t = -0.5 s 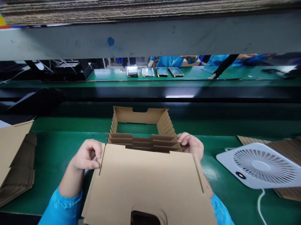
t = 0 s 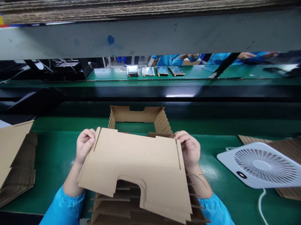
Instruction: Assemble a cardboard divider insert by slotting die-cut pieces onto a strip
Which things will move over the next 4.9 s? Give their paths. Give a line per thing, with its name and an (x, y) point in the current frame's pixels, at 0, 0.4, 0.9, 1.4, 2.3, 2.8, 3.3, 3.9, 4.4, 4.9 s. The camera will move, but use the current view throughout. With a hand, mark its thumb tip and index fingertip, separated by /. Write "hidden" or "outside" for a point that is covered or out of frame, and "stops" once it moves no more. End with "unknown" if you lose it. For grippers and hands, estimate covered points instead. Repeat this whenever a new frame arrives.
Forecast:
die-cut cardboard piece: (136, 166) (143, 170) (142, 170) (144, 160) (144, 155) (144, 155) (145, 156) (146, 162) (147, 157) (146, 152)
die-cut cardboard piece: (135, 167) (142, 171) (141, 171) (142, 166) (142, 166) (142, 166) (142, 166) (144, 166) stops
die-cut cardboard piece: (135, 169) (141, 173) stops
left hand: (96, 138)/(93, 140) (100, 142)/(101, 137) (98, 143)/(103, 134) (101, 138)/(101, 133) (99, 136)/(106, 129) (98, 140)/(103, 137) (95, 139)/(105, 135) (92, 145)/(99, 147) (92, 141)/(104, 137) (97, 140)/(103, 137)
right hand: (187, 139)/(179, 145) (188, 142)/(178, 146) (181, 139)/(177, 146) (181, 134)/(179, 140) (183, 137)/(174, 135) (185, 137)/(176, 135) (193, 141)/(182, 142) (193, 143)/(180, 151) (191, 141)/(178, 147) (188, 140)/(178, 144)

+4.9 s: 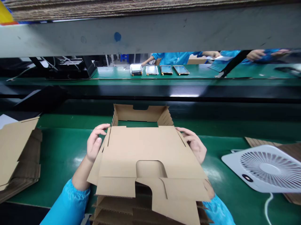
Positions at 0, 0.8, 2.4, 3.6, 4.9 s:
die-cut cardboard piece: (149, 151) (152, 124) (143, 125) (143, 131) hidden
die-cut cardboard piece: (147, 164) (147, 164) (147, 164) (147, 164) (147, 149)
left hand: (101, 138)/(106, 135) (100, 135)/(107, 128) (110, 129)/(108, 129) (113, 136)/(112, 134) (103, 137)/(105, 133)
right hand: (192, 140)/(181, 144) (191, 140)/(179, 133) (185, 132)/(176, 132) (169, 137)/(171, 137) (194, 133)/(183, 137)

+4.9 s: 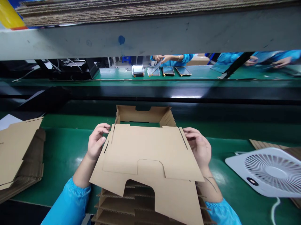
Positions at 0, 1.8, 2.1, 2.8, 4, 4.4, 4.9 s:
die-cut cardboard piece: (150, 150) (150, 148) (150, 149) (154, 117) (146, 117) (146, 118) (146, 120)
left hand: (105, 137)/(108, 133) (105, 135)/(110, 130) (104, 136)/(111, 130) (104, 135)/(110, 126) (96, 127)/(111, 124) (102, 129)/(113, 126) (105, 126)/(112, 124)
right hand: (197, 135)/(186, 138) (195, 141)/(183, 146) (195, 140)/(184, 143) (192, 141)/(181, 131) (195, 136)/(181, 130) (193, 137)/(179, 129) (190, 133)/(178, 129)

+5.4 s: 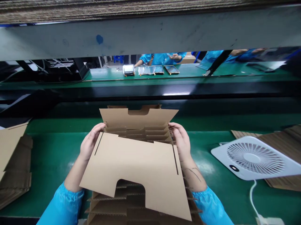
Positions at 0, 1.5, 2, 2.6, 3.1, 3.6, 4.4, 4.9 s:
die-cut cardboard piece: (138, 120) (135, 125) (134, 127) (134, 130) stops
die-cut cardboard piece: (135, 169) (135, 169) (135, 169) (135, 169) (135, 168) (135, 161) (127, 156) (134, 147)
left hand: (96, 130)/(105, 126) (107, 139)/(105, 140) unknown

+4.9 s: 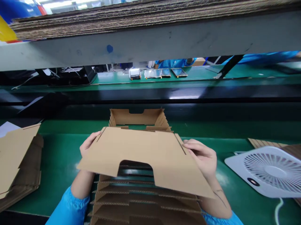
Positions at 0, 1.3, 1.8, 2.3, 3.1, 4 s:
die-cut cardboard piece: (140, 152) (141, 141) (143, 138) (144, 125) (141, 125) (141, 119)
left hand: (102, 139)/(101, 132) (95, 142)/(101, 135) (97, 140)/(104, 133) unknown
right hand: (183, 146)/(181, 147) (192, 146)/(180, 155) (199, 144)/(180, 145) (194, 144)/(174, 123) (184, 131)/(170, 125) (179, 131)/(171, 129)

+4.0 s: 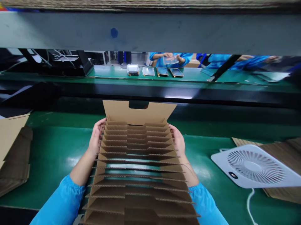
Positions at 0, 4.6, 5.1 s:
slotted cardboard divider assembly: (137, 165) (133, 159) (129, 159)
die-cut cardboard piece: hidden (46, 122) (115, 103)
left hand: (98, 127)/(104, 120) (53, 141)/(42, 119) (115, 126)/(118, 100)
right hand: (173, 128)/(165, 126) (159, 130)/(153, 131) (155, 130)/(152, 129)

